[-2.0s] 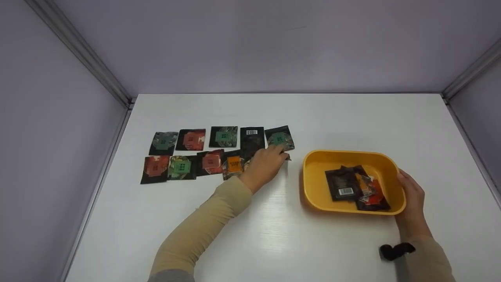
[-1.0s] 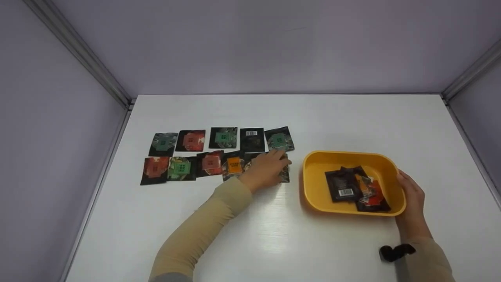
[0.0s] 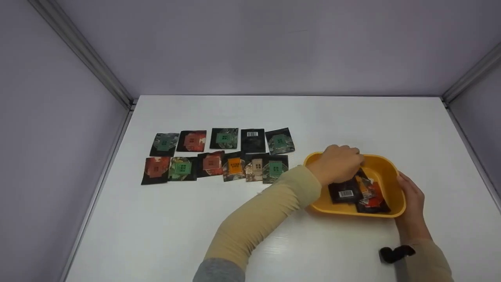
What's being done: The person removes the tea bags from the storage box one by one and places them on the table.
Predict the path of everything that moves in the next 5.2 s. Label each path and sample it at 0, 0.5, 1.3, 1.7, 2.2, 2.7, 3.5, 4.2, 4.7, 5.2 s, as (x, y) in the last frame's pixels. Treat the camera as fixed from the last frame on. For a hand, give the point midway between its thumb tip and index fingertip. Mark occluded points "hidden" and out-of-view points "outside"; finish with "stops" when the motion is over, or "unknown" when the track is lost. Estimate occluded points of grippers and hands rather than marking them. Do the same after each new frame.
black tea bag with barcode: (344, 189) (343, 186) (341, 182) (349, 182) (354, 182) (312, 186) (199, 189) (156, 194) stops
left hand: (359, 165) (358, 185) (355, 188) (361, 186) (371, 190) (319, 194) (209, 193) (159, 197) (162, 207) (175, 201)

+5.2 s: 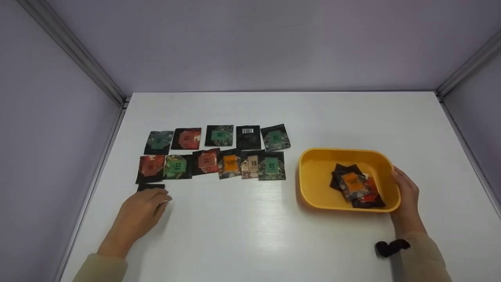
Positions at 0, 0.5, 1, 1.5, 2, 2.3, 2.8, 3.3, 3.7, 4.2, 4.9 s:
orange tea bag: (352, 183) (352, 183) (352, 183) (352, 183) (352, 183) (352, 183) (354, 184) (356, 185) (356, 183) (362, 174) (332, 181)
left hand: (170, 199) (212, 196) (268, 181) (318, 180) (348, 172) (360, 173) (362, 182) (357, 187) (358, 185) (362, 174) (340, 180)

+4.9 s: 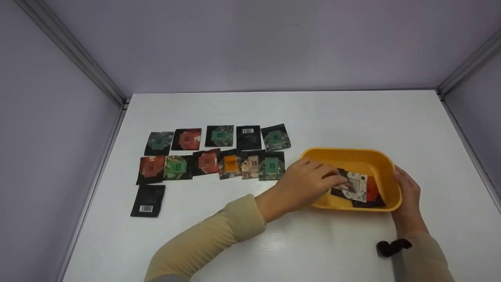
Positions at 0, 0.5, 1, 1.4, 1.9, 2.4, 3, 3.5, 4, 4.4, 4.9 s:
orange tea bag: (333, 181) (273, 187) (224, 187) (195, 188) (178, 191) (179, 195) stops
left hand: (341, 179) (277, 187) (230, 189) (201, 188) (183, 190) (189, 194) (195, 196) (217, 196) (259, 190) (296, 179) (346, 180)

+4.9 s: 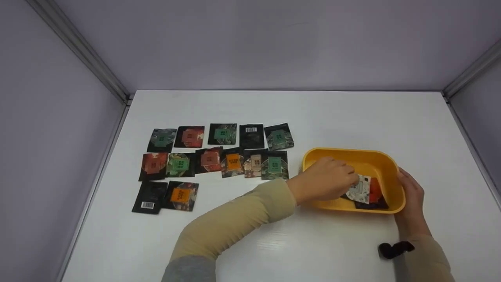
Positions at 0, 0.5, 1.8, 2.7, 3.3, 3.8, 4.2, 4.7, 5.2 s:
white and black tea bag: (355, 188) (355, 188) hidden (290, 179) (236, 184) (221, 193) (219, 196) (218, 198) hidden
left hand: (349, 181) (358, 182) (358, 184) (295, 176) (241, 186) (229, 192) (224, 199) (229, 201) (244, 194)

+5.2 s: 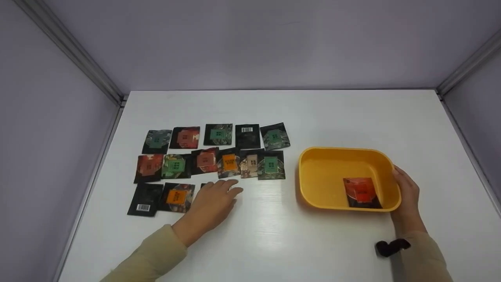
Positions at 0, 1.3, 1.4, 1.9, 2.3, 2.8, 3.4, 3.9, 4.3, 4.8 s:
red tea bag: (362, 193) (362, 193) (362, 193) (362, 193) (363, 194) (367, 193) (371, 193) (332, 191) (284, 187) (249, 188)
left hand: (240, 195) (348, 198) (354, 190) (362, 188) (363, 195) (364, 193) (370, 187) (331, 187) (281, 184) (251, 189)

